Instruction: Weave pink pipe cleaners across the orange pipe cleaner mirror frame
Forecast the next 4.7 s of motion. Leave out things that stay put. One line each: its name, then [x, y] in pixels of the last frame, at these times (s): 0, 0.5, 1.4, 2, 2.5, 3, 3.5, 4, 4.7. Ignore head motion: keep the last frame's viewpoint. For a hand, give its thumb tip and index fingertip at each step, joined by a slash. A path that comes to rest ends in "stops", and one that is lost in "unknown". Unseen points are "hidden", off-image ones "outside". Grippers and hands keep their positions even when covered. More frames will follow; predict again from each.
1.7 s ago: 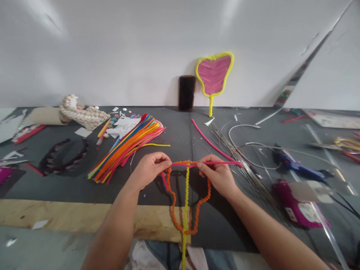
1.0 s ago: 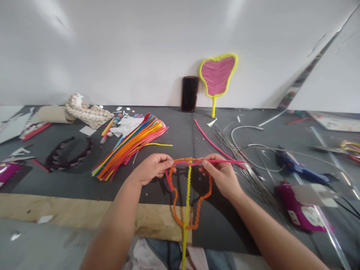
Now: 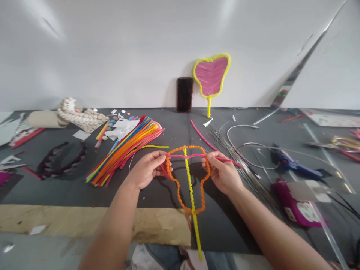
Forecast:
orange pipe cleaner frame with yellow stem: [190, 182] [190, 183] [190, 188] [186, 195] [184, 195] [177, 183] stops
pink pipe cleaner: [193, 156] [193, 156] [194, 163] [195, 160] [194, 159] [182, 149] stops
pink and yellow pipe cleaner mirror: [211, 77] [211, 77] [211, 77] [211, 77] [211, 77] [208, 75] [231, 63] [201, 87] [196, 92]
left hand: [167, 157]/[168, 157] [168, 156]/[170, 155] [174, 156]/[174, 160] [176, 159]/[177, 163] [177, 160]/[178, 161] [169, 151]/[171, 156] stops
right hand: [208, 155]/[211, 159] [208, 155]/[211, 158] [202, 160]/[203, 151] [203, 157]/[203, 158] [201, 161]/[200, 157] [200, 102]/[206, 82] [222, 78]/[222, 79] [199, 104]/[197, 107] [192, 114]/[194, 112]

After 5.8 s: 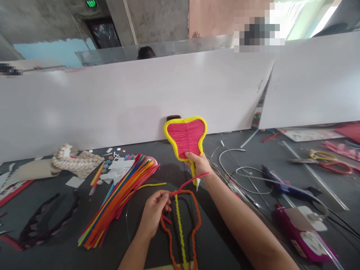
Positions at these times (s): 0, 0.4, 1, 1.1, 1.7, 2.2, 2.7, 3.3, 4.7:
orange pipe cleaner frame with yellow stem: [180, 228] [180, 228] [181, 228] [180, 228] [179, 225] [179, 226] [179, 235] [180, 238] [189, 244]
pink pipe cleaner: [180, 188] [180, 188] [180, 189] [179, 189] [180, 190] [179, 190] [178, 193] [177, 190] [192, 197]
pink and yellow pipe cleaner mirror: [186, 139] [186, 139] [185, 141] [184, 141] [197, 113] [189, 114] stops
left hand: [169, 193]/[171, 195] [170, 193]/[171, 195] [170, 193]/[171, 195] [170, 193]/[171, 195] [169, 192]/[171, 196] [169, 192]/[172, 195] [166, 194]/[168, 196] [169, 194]/[170, 195] [173, 202]/[174, 198]
right hand: [186, 153]/[188, 150] [185, 152]/[188, 151] [185, 153]/[187, 152] [186, 153]/[187, 152] [194, 123]/[198, 118] [195, 124]/[199, 120] [195, 190]/[196, 190] [184, 205]/[182, 201] [191, 197]/[193, 199]

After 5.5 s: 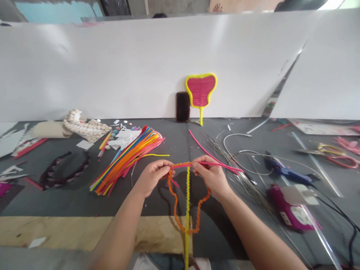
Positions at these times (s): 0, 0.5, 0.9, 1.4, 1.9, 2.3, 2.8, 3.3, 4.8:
orange pipe cleaner frame with yellow stem: [188, 199] [182, 207] [179, 206] [179, 207] [174, 204] [178, 213] [178, 209] [178, 211] [181, 211]
pink pipe cleaner: [194, 163] [188, 171] [185, 169] [184, 170] [178, 168] [186, 178] [184, 176] stops
left hand: [171, 166]/[173, 165] [182, 174]/[182, 173] [178, 170]/[178, 174] [178, 172]/[178, 174] [174, 169]/[173, 173] [183, 177]/[182, 181] [180, 173]/[179, 177] [179, 174]/[180, 173] [181, 176]/[180, 174]
right hand: [193, 163]/[194, 164] [186, 171]/[186, 172] [187, 169]/[188, 171] [187, 169]/[186, 170] [220, 146]/[211, 153] [188, 177]/[187, 183] [190, 178]/[187, 181] [191, 177]/[189, 182] [189, 175]/[185, 177]

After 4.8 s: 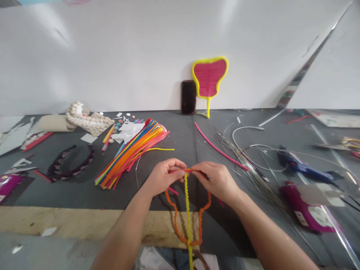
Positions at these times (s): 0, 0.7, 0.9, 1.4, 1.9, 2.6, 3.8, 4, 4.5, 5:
pink pipe cleaner: [188, 171] [188, 172] [188, 172] [189, 173] [189, 171] [187, 173] [190, 170] [191, 171] [192, 180] [194, 181]
left hand: [187, 172]/[186, 169] [186, 172]/[186, 171] [186, 172]/[185, 172] [189, 177]/[189, 172] [188, 174]/[187, 171] [186, 179]/[187, 171] [182, 168]/[182, 172] [181, 168]/[181, 171] [186, 176]/[185, 178] [187, 177]/[186, 179]
right hand: [195, 171]/[190, 172] [194, 172]/[189, 172] [194, 172]/[188, 173] [193, 173]/[188, 174] [193, 173]/[188, 173] [192, 174]/[187, 172] [201, 160]/[195, 166] [196, 169]/[194, 177] [201, 181]/[194, 189] [195, 185]/[196, 190]

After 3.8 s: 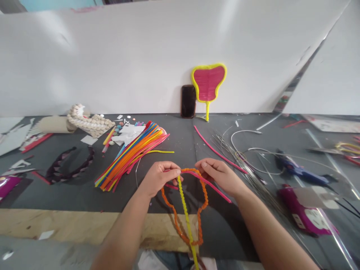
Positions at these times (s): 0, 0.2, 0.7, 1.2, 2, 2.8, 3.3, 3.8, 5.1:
orange pipe cleaner frame with yellow stem: [185, 208] [184, 208] [186, 214] [187, 214] [186, 199] stops
pink pipe cleaner: [190, 173] [191, 173] [192, 182] [194, 183] [189, 163] [189, 164] [188, 162] [187, 160] [188, 163]
left hand: [182, 171]/[182, 174] [181, 170]/[181, 173] [186, 178]/[185, 180] [187, 179]/[186, 181] [178, 163]/[178, 166] stops
right hand: [201, 162]/[195, 168] [196, 171]/[194, 180] [201, 183]/[193, 191] [195, 187]/[195, 192] [200, 173]/[194, 163] [201, 160]/[202, 163] [206, 154]/[204, 150] [199, 165]/[196, 162] [196, 169]/[193, 159]

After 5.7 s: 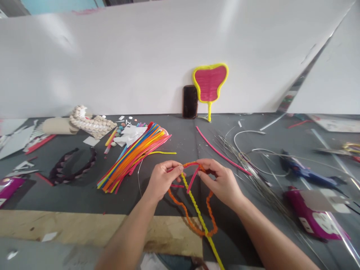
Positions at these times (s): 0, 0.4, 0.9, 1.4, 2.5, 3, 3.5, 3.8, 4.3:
orange pipe cleaner frame with yellow stem: [194, 201] [196, 202] [199, 205] [202, 208] [199, 207] [196, 206] [198, 204] stops
pink pipe cleaner: [192, 165] [193, 166] [194, 170] [197, 172] [195, 170] [194, 170] [193, 169] [195, 169] [193, 165]
left hand: [184, 166]/[184, 171] [186, 168]/[186, 172] [190, 172]/[189, 176] [192, 175]/[190, 177] [189, 172]/[187, 177] [189, 171]/[188, 175] [188, 170]/[188, 176] [190, 171]/[189, 177] [187, 169]/[186, 175]
right hand: [201, 172]/[196, 163] [199, 171]/[197, 164] [201, 171]/[198, 167] [206, 172]/[202, 171] [204, 163]/[200, 165] [199, 174]/[195, 173] [205, 173]/[193, 171] [205, 172]/[197, 174] [208, 170]/[198, 171]

